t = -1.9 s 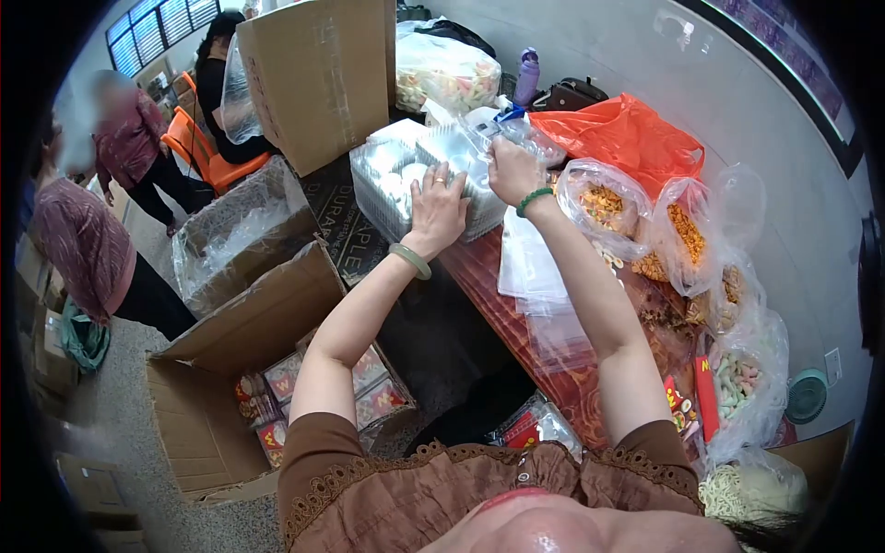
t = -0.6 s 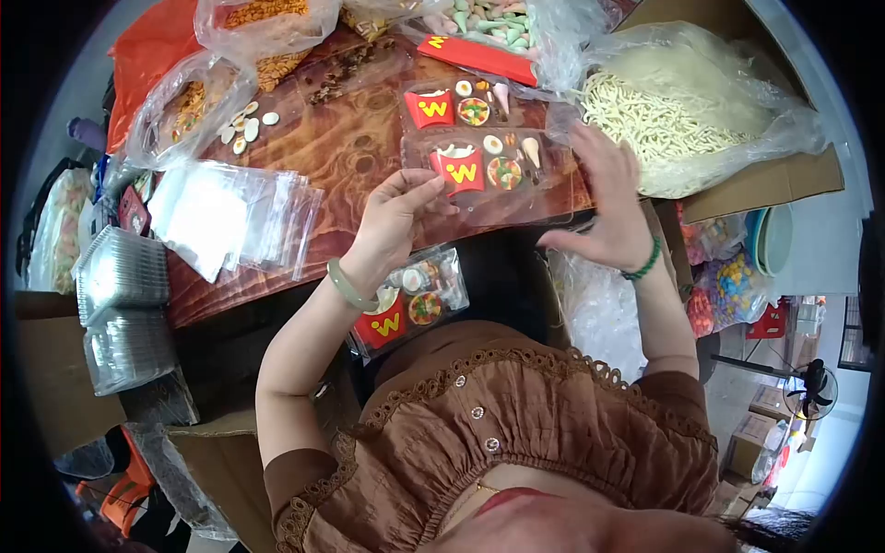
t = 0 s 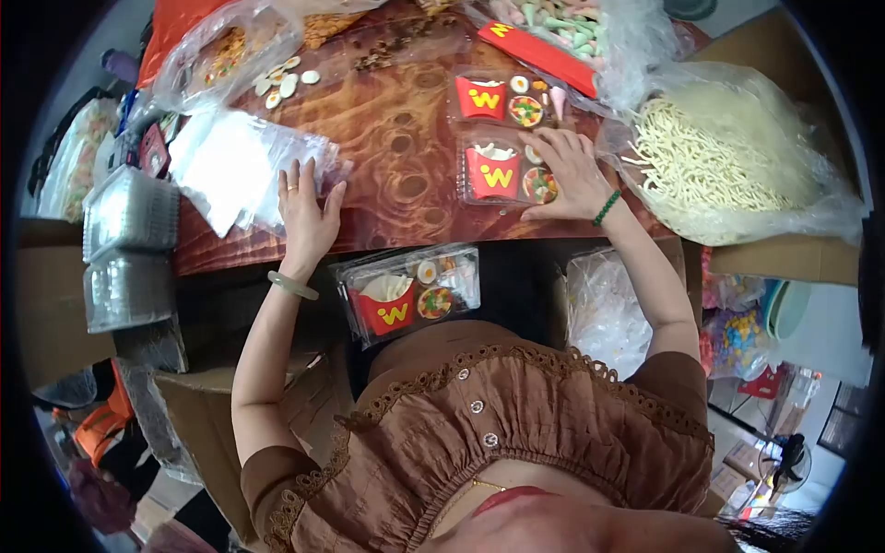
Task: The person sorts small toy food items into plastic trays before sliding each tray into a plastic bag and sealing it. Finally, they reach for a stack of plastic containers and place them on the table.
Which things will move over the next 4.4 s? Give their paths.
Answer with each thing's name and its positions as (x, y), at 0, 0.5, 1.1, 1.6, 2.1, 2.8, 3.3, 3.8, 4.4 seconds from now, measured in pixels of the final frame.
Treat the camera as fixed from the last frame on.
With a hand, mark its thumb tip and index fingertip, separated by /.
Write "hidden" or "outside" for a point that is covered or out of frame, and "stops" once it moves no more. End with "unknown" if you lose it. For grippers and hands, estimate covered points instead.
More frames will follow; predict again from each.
toy food tray with red fries carton: (516, 171) (457, 176) (466, 175) (450, 171) (442, 184) (385, 184) (387, 178) (377, 174) (380, 188)
clear plastic tray lid: (519, 170) (451, 176) (471, 173) (443, 170) (428, 186) (372, 187) (375, 180) (365, 177) (367, 194)
clear self-seal plastic bag: (290, 169) (291, 169) (303, 162) (297, 165) (300, 174) (289, 168) (285, 170) (285, 172) (315, 172)
left hand: (344, 187)/(316, 161) (324, 210)/(304, 187) (312, 188)/(296, 182) (294, 190)/(290, 184) (297, 197)/(292, 192) (317, 189)/(307, 183) (312, 186)/(310, 177) (314, 204)/(308, 204) (359, 185)/(354, 158)
right hand: (531, 214)/(528, 136) (465, 218)/(452, 137) (507, 156)/(494, 127) (439, 218)/(422, 144) (438, 221)/(398, 156) (383, 216)/(338, 167) (386, 213)/(348, 157) (372, 208)/(350, 145) (435, 212)/(401, 193)

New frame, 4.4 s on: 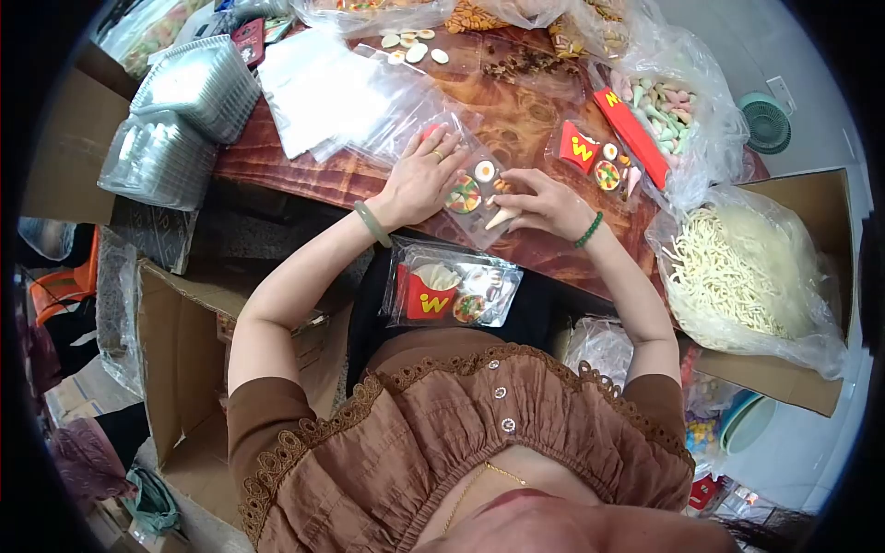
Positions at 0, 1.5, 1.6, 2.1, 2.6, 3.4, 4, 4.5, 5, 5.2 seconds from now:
toy food tray with red fries carton: (463, 187) (442, 278) (443, 276) (451, 271) (449, 281) (446, 303) (440, 289) stops
clear plastic tray lid: (463, 187) (442, 278) (443, 276) (451, 271) (449, 281) (446, 303) (440, 289) stops
clear self-seal plastic bag: (426, 144) (440, 267) (442, 264) (450, 264) (448, 277) (446, 300) (440, 286) stops
left hand: (459, 175)/(464, 150) (411, 190)/(421, 182) (413, 189)/(423, 181) (426, 215)/(427, 198) (432, 249)/(432, 221) (444, 298)/(457, 249) (336, 222)/(321, 177) (185, 135)/(168, 111) (177, 124)/(169, 111) (177, 120)/(169, 111)
right hand: (515, 230)/(497, 200) (418, 183)/(409, 172) (421, 178)/(415, 168) (494, 202)/(489, 199) (498, 228)/(502, 233) (485, 312)/(484, 287) (166, 106)/(185, 78) (181, 96)/(193, 80) (177, 95)/(184, 82) (177, 108)/(184, 90)

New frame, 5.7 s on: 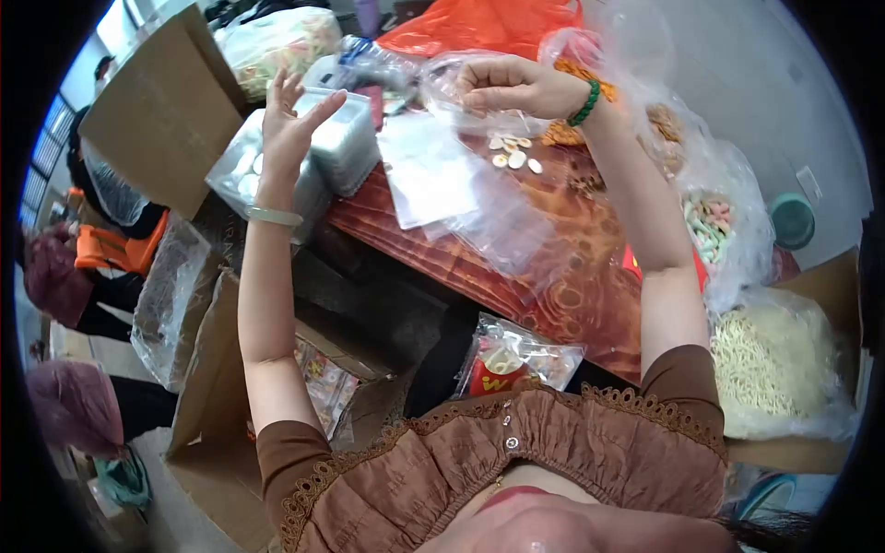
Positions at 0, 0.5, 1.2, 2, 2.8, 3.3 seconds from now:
toy food tray with red fries carton: (635, 263) (635, 263) (632, 275) (574, 287) (569, 289) (565, 284)
clear plastic tray lid: (454, 91) (628, 253) (637, 274) (582, 287) (576, 288) (570, 284)
clear self-seal plastic bag: (505, 232) (505, 232) (522, 228) (504, 213) (510, 226) (509, 234)
left hand: (336, 94)/(289, 70) (616, 233)/(615, 231) (533, 280)/(532, 249) (520, 249)/(517, 247) (529, 252)/(527, 243) (519, 277)/(521, 270)
right hand: (469, 103)/(471, 107) (632, 295)/(643, 225) (623, 304)/(644, 254) (575, 313)/(566, 262) (573, 312)/(562, 259) (564, 309)/(564, 254)

